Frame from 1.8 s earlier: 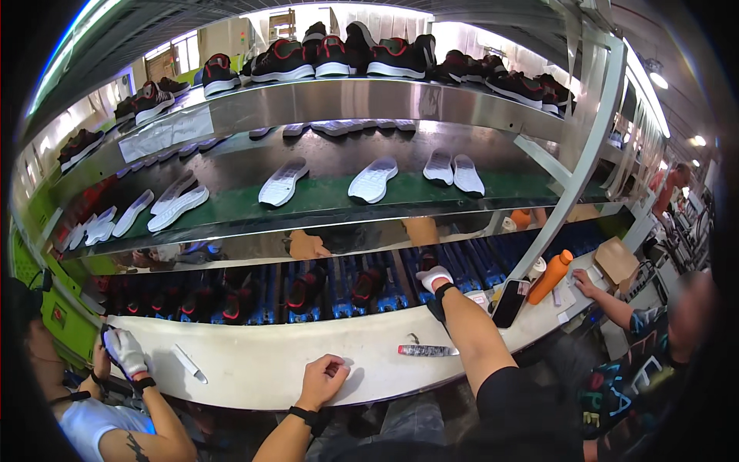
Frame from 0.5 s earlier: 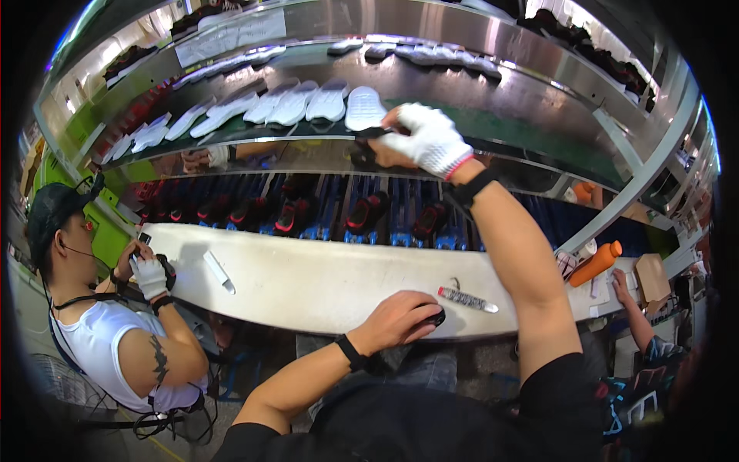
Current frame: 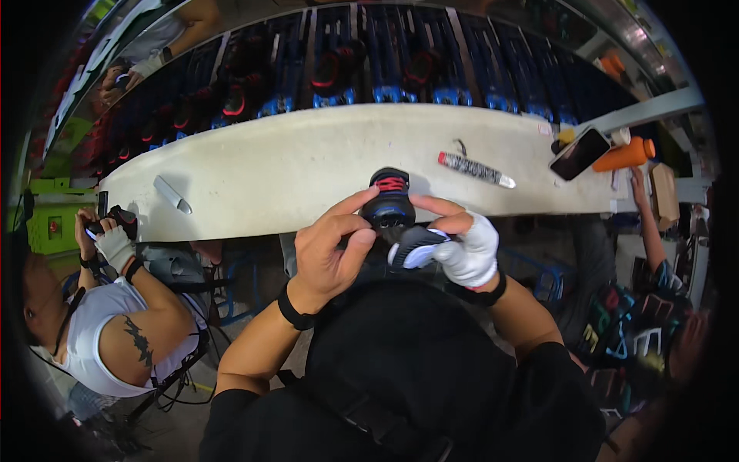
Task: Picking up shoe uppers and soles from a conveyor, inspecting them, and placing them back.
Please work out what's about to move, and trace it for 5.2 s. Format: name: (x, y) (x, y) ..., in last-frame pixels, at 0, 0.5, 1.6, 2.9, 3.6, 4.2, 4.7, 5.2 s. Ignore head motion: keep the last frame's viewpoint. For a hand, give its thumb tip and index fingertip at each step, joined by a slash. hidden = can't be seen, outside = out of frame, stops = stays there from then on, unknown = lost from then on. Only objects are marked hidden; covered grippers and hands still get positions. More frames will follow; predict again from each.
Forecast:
black shoe upper with red laces: (390, 199) (394, 209) (347, 211) (417, 218) (368, 163) (413, 198) (353, 218) hidden
white shoe sole: (418, 246) (400, 243) (346, 236) (423, 245) (396, 172) (435, 203) (360, 245) hidden
left hand: (378, 232)/(363, 222) (396, 252)/(366, 236) (342, 253)/(332, 191) (376, 233)/(382, 203) (372, 193)/(352, 141) (404, 231)/(412, 162) (354, 269)/(329, 222) (365, 181)/(354, 155)
right hand: (433, 252)/(434, 229) (395, 260)/(422, 241) (369, 245)/(382, 227) (475, 225)/(473, 211) (396, 132)/(385, 116) (439, 194)/(426, 154) (383, 243)/(402, 197) unknown

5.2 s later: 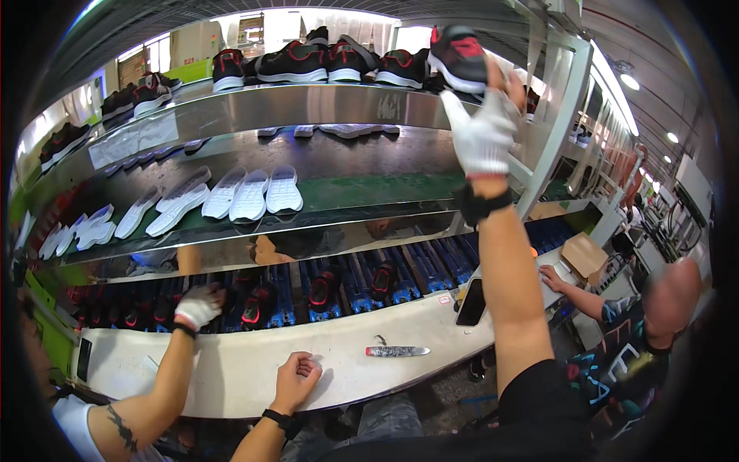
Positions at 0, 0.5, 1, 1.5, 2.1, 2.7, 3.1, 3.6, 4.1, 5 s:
black shoe upper with red laces: (458, 54) (455, 77) (455, 77) hidden hidden hidden hidden hidden hidden hidden
black shoe upper with red laces: (383, 281) (391, 276) (398, 272) (317, 370) (324, 379) (333, 381) (330, 383) (310, 389) (323, 390) (347, 386)
white shoe sole: (283, 191) (283, 191) (283, 191) (283, 191) (336, 334) (334, 393) (331, 395) (316, 399) (328, 406) (343, 396)
left hand: (322, 371)/(311, 355) (318, 372)/(312, 366) (323, 370)/(316, 365) (316, 369)/(300, 353) (321, 400)/(310, 388) (341, 410)/(321, 406) (334, 411)/(311, 408) (314, 416)/(301, 382) (315, 424)/(318, 388) (329, 411)/(322, 394)
right hand: (447, 94)/(484, 56) (376, 276)/(383, 271) (385, 277)/(395, 279) (327, 238)/(327, 219) (377, 354)/(386, 335) (347, 413)/(359, 397) (336, 413)/(358, 401) (326, 417)/(335, 403) (335, 422)/(341, 393) (367, 402)/(376, 383)

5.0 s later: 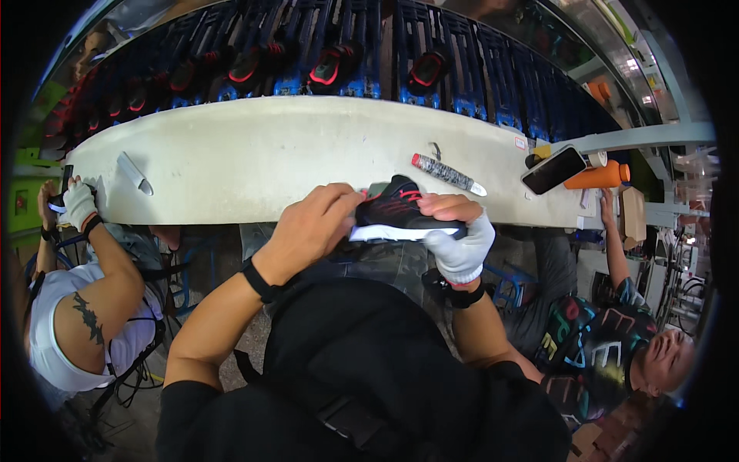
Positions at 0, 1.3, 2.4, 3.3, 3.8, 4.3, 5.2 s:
black shoe upper with red laces: (398, 208) (411, 181) (320, 206) hidden hidden hidden hidden
white shoe sole: (402, 233) (431, 178) (323, 236) hidden hidden hidden hidden
black shoe upper with red laces: (426, 72) (426, 72) (426, 72) (456, 75) (463, 76) (351, 188) (367, 207)
white shoe sole: hidden hidden hidden outside outside outside (371, 250)
left hand: (355, 231)/(354, 205) (406, 209)/(396, 161) (320, 251)/(305, 202) (344, 173)/(337, 161) (350, 176)/(342, 165) (357, 167)/(345, 140) (361, 259)/(339, 238)
right hand: (416, 242)/(438, 218) (445, 159)/(432, 144) (334, 245)/(355, 193) (363, 88)/(380, 65) (453, 78)/(462, 84) (504, 14)/outside (369, 265)/(392, 244)

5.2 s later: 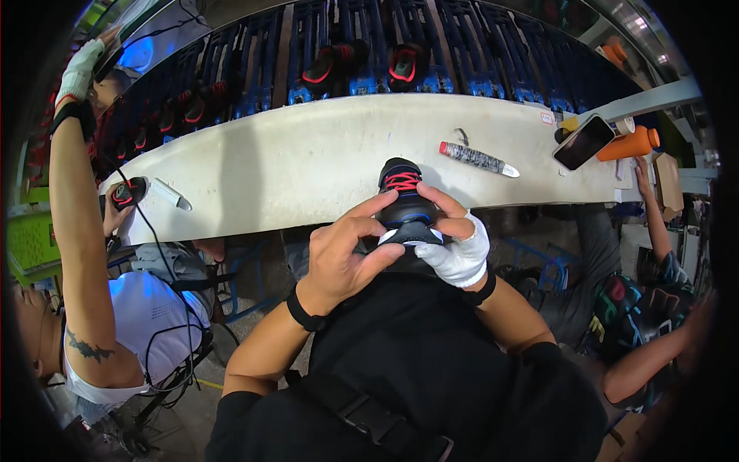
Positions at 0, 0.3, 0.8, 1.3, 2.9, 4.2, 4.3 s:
black shoe upper with red laces: (403, 196) (402, 197) (379, 199) (367, 197) (361, 195) (330, 200) (328, 202)
white shoe sole: (410, 234) (410, 231) (392, 228) (380, 219) (399, 191) (333, 233) (330, 235)
left hand: (403, 247)/(379, 229) (405, 246)/(376, 229) (379, 248)/(362, 183) (361, 238)/(358, 184) (374, 228)/(362, 158) (344, 245)/(313, 196) (343, 247)/(311, 201)
right hand: (411, 252)/(431, 229) (407, 249)/(436, 228) (373, 241)/(392, 222) (384, 228)/(399, 215) (370, 234)/(374, 128) (371, 233)/(376, 192) (371, 234)/(375, 194)

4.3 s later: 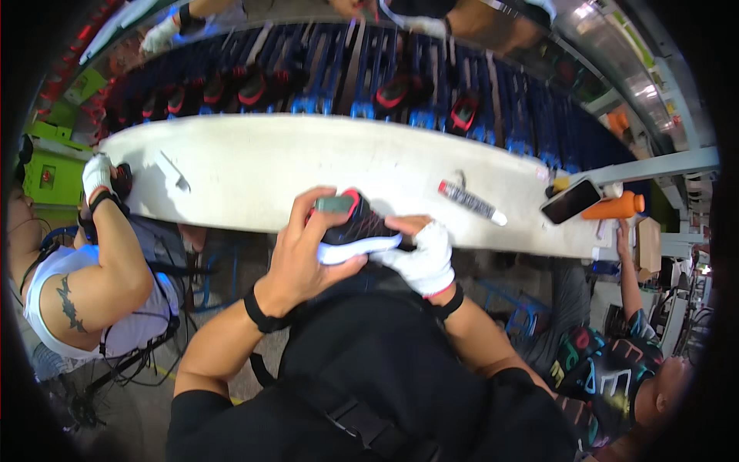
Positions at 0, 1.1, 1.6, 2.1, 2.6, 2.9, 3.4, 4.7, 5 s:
black shoe upper with red laces: (464, 110) (485, 118) (438, 124) (419, 248) (404, 229) (410, 238) (410, 232) (421, 236) (413, 246)
white shoe sole: hidden (546, 17) (546, 17) (562, 36) (419, 268) (401, 266) (396, 265) (426, 260) (420, 276)
left hand: (358, 261)/(342, 214) (379, 195)/(372, 184) (372, 176)/(350, 142) (402, 243)/(414, 218) (383, 257)/(376, 245) (389, 276)/(370, 258) (384, 274)/(358, 263) (409, 277)/(410, 255) (409, 294)/(403, 272)
right hand: (378, 256)/(391, 222) (450, 120)/(492, 103) (473, 116)/(464, 111) (571, 64)/(580, 63) (438, 278)/(439, 260) (394, 284)/(418, 265) (388, 279)/(415, 269) (400, 297)/(433, 230) (411, 304)/(433, 272)

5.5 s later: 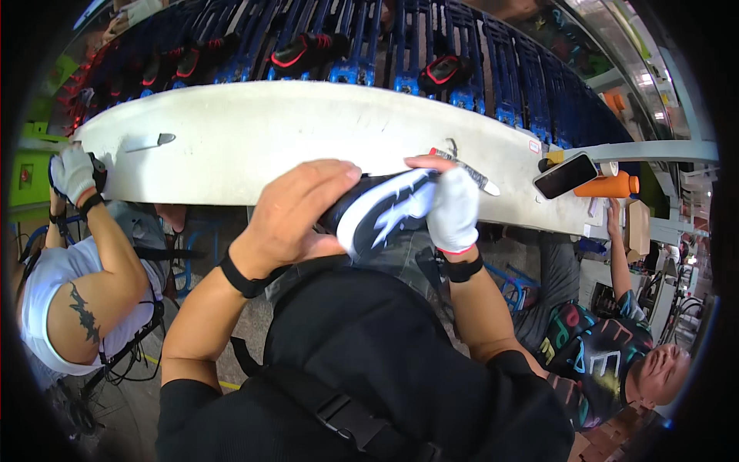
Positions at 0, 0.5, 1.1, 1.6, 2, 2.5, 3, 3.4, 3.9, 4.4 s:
black shoe upper with red laces: (352, 199) (346, 152) (441, 170) (387, 171) (350, 184) (389, 159) hidden hidden hidden hidden
white shoe sole: (387, 211) (393, 149) (451, 164) (394, 200) (390, 207) (476, 185) hidden hidden hidden hidden
black shoe upper with red laces: (446, 72) (446, 72) (446, 72) (446, 72) (446, 72) (446, 72) (446, 72) (477, 82) (435, 81) (378, 211)
left hand: (356, 232)/(358, 175) (355, 179)/(341, 123) (436, 191)/(428, 140) (369, 246)/(390, 152) (335, 238)/(319, 191) (329, 226)/(296, 182) (359, 158)/(351, 151) (369, 166)/(361, 157) (374, 146)/(348, 103) (414, 200)/(418, 165)
right hand: (438, 170)/(416, 160) (435, 117)/(417, 101) (479, 139)/(444, 112) (388, 219)/(417, 164) (361, 221)/(374, 167) (359, 213)/(399, 152) unknown

